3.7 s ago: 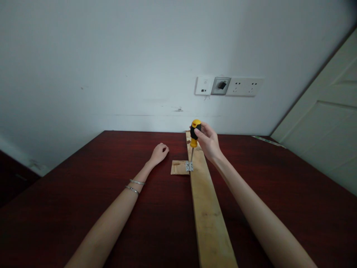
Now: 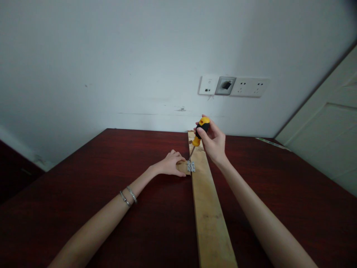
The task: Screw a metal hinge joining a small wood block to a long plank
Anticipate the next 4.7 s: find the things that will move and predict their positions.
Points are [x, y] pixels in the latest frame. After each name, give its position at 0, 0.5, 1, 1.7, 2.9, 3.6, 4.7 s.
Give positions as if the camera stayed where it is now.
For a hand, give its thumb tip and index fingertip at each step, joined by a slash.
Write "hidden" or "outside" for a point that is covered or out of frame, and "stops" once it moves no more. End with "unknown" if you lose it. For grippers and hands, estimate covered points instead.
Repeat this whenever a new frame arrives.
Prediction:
right hand: [198, 129]/[201, 116] [197, 130]/[199, 117] [196, 131]/[198, 117] [195, 131]/[198, 120] [198, 129]/[199, 116] [198, 130]/[199, 117] [191, 129]/[192, 115]

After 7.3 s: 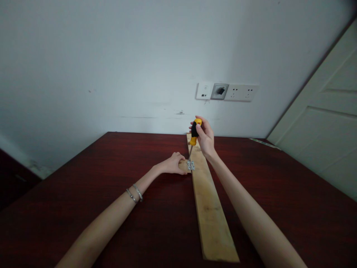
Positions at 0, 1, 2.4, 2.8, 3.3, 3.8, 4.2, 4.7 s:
right hand: [197, 125]/[196, 118] [196, 126]/[195, 119] [190, 131]/[191, 121] [191, 130]/[195, 123] [195, 129]/[195, 117] [190, 133]/[194, 126] [197, 131]/[196, 124] [190, 133]/[197, 125]

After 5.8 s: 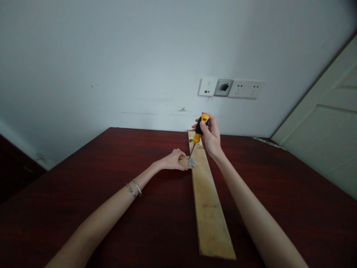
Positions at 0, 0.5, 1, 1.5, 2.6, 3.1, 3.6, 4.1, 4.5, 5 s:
yellow and black screwdriver: [199, 133] [206, 136] [202, 137] [205, 133] [199, 136] stops
right hand: [201, 123]/[203, 115] [204, 121]/[208, 115] [206, 123]/[204, 121] [208, 123]/[208, 118] [199, 128]/[199, 124] [198, 129]/[198, 124] [198, 129]/[198, 124] [197, 129]/[198, 123] [198, 129]/[197, 122] [196, 130]/[201, 125]

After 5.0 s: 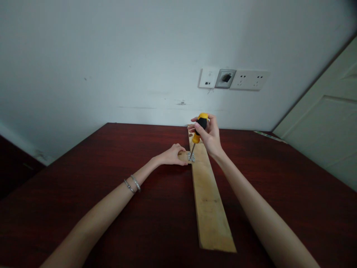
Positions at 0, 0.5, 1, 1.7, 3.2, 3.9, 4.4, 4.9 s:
right hand: [196, 124]/[202, 118] [204, 119]/[197, 113] [199, 123]/[200, 119] [197, 122]/[206, 119] [195, 124]/[205, 120] [194, 127]/[201, 118] [194, 125]/[197, 117] [198, 123]/[195, 115]

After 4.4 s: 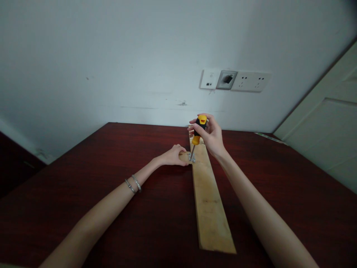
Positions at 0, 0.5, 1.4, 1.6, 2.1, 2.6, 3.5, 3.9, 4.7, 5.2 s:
yellow and black screwdriver: [197, 134] [196, 134] [196, 135] [197, 134] [205, 132] [204, 133] [205, 133] [204, 133] stops
right hand: [195, 126]/[198, 118] [199, 123]/[196, 116] [193, 127]/[201, 119] [195, 125]/[203, 117] [205, 120]/[213, 115] [204, 122]/[212, 116] [205, 120]/[212, 115] [204, 121]/[211, 116] [201, 121]/[209, 116] [210, 118]/[203, 112]

